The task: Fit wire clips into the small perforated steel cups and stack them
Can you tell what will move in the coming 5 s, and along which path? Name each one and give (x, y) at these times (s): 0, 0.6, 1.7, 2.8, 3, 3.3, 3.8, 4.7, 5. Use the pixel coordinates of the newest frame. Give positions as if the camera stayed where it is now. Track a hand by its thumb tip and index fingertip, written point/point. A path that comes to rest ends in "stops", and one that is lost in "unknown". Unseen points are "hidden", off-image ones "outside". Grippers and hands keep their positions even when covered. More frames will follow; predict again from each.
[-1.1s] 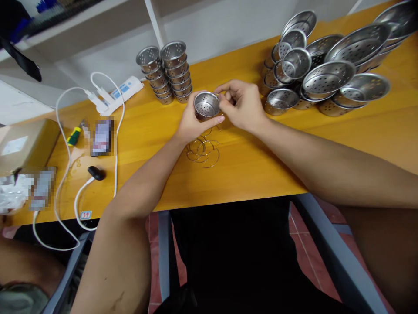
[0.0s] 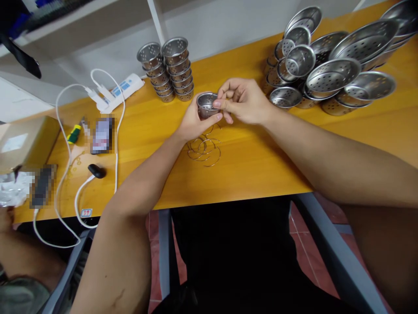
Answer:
small perforated steel cup: (208, 106) (209, 105) (207, 104) hidden hidden (287, 93) (288, 89) stops
left hand: (216, 121)/(211, 95) (217, 121)/(214, 96) (213, 120)/(207, 89) (210, 114)/(203, 90) (211, 113)/(205, 92) (211, 115)/(209, 97) (210, 116)/(209, 98) (207, 109)/(200, 93) (204, 109)/(194, 93)
right hand: (213, 107)/(219, 102) (213, 111)/(219, 105) (205, 122)/(205, 115) unknown

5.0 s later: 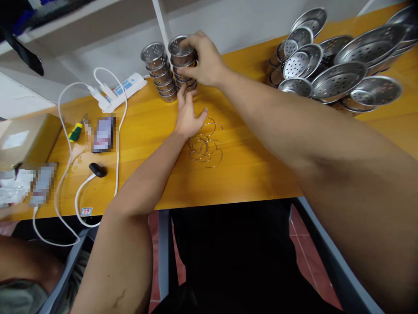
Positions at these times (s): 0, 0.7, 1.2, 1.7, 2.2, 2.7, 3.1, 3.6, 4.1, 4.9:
small perforated steel cup: (181, 49) (185, 63) (190, 60) (212, 43) (211, 88) (210, 86) (213, 86) (220, 85) (228, 76) (222, 93)
small perforated steel cup: (183, 63) (186, 77) (190, 77) (208, 62) (207, 103) (204, 103) (205, 103) (209, 93) (221, 83) hidden
small perforated steel cup: hidden (188, 89) (191, 88) (206, 78) (204, 111) (201, 110) (203, 112) (196, 105) (200, 98) (204, 96)
short stack of perforated steel cups: (187, 85) (189, 100) (191, 101) (190, 92) (195, 78) stops
right hand: (178, 73)/(180, 49) (177, 86)/(181, 68) (189, 83)/(187, 59) (202, 81)/(207, 49) (200, 115)/(203, 90) (201, 115)/(206, 93) (208, 113)/(209, 93) (206, 109)/(208, 87) (211, 97)/(216, 74) (210, 110)/(213, 68)

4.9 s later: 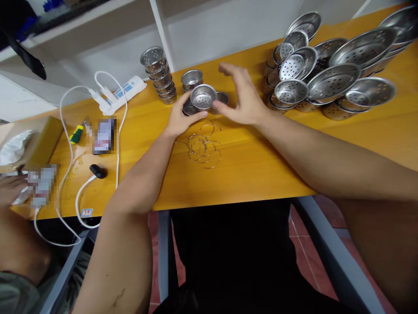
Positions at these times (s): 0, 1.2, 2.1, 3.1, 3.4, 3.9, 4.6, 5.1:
small perforated steel cup: (202, 99) (188, 99) (190, 100) (202, 103) stops
curved wire clip: (208, 127) (210, 122) (206, 114) (214, 95) (214, 96) (206, 101) (203, 107) (204, 108)
left hand: (206, 117)/(199, 93) (198, 108)/(180, 84) (201, 111)/(186, 87) (215, 120)/(200, 88) (215, 120)/(200, 88) (205, 116)/(202, 94) (210, 116)/(204, 95) (208, 117)/(203, 95)
right hand: (207, 112)/(210, 71) (212, 117)/(210, 117) (205, 130)/(203, 126) (206, 97)/(207, 98) (207, 95)/(205, 96) (201, 108)/(207, 105) (205, 108)/(207, 104) (208, 110)/(209, 104)

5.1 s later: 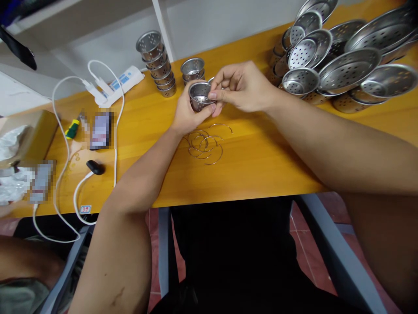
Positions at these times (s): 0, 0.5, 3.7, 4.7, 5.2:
small perforated steel cup: (217, 85) (217, 85) (217, 85) (226, 87) (221, 91)
small perforated steel cup: hidden hidden (217, 101) (206, 104) (196, 86)
small perforated steel cup: (201, 95) (198, 91) hidden (339, 41) (339, 41)
left hand: (210, 109)/(205, 84) (208, 104)/(194, 72) (205, 104)/(201, 79) (212, 114)/(202, 82) (204, 97)/(185, 64)
right hand: (211, 99)/(211, 94) (204, 102)/(208, 85) (245, 72)/(241, 58) (219, 99)/(226, 98) (224, 113)/(229, 109)

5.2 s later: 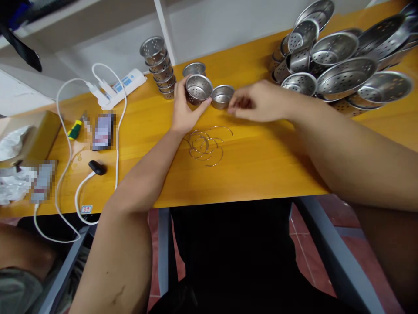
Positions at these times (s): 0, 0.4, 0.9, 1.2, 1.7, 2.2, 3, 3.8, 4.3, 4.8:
small perforated steel cup: (198, 90) (200, 92) (201, 93) (200, 92) (194, 90) (195, 91) (197, 98) (207, 98) (212, 102) (207, 102)
curved wire clip: hidden hidden (202, 137) (202, 136) (203, 129) (208, 113) (229, 84) (225, 93) (222, 92) (216, 98)
left hand: (206, 101)/(187, 69) (207, 102)/(189, 72) (208, 107)/(194, 78) (207, 106)/(193, 75) (201, 98)/(179, 70) (204, 104)/(185, 73) (209, 111)/(198, 86) (219, 116)/(206, 83) (224, 120)/(213, 88) (217, 111)/(214, 95)
right hand: (225, 117)/(230, 113) (206, 153)/(198, 137) (204, 140)/(204, 141) (206, 136)/(206, 139) (208, 130)/(207, 135) (213, 114)/(207, 113) (226, 90)/(226, 86) (217, 91)/(218, 91) (213, 95)/(217, 99) (219, 98)/(216, 100)

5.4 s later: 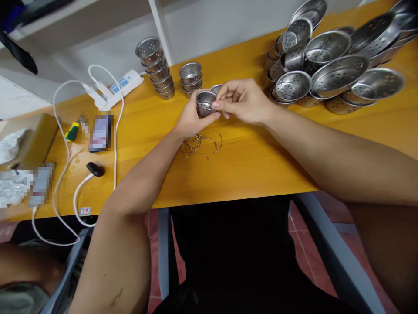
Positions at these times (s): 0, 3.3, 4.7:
small perforated steel cup: (217, 90) (217, 90) (198, 98)
small perforated steel cup: (206, 103) hidden (296, 56)
left hand: (216, 116)/(210, 93) (209, 112)/(202, 86) (209, 109)/(195, 86)

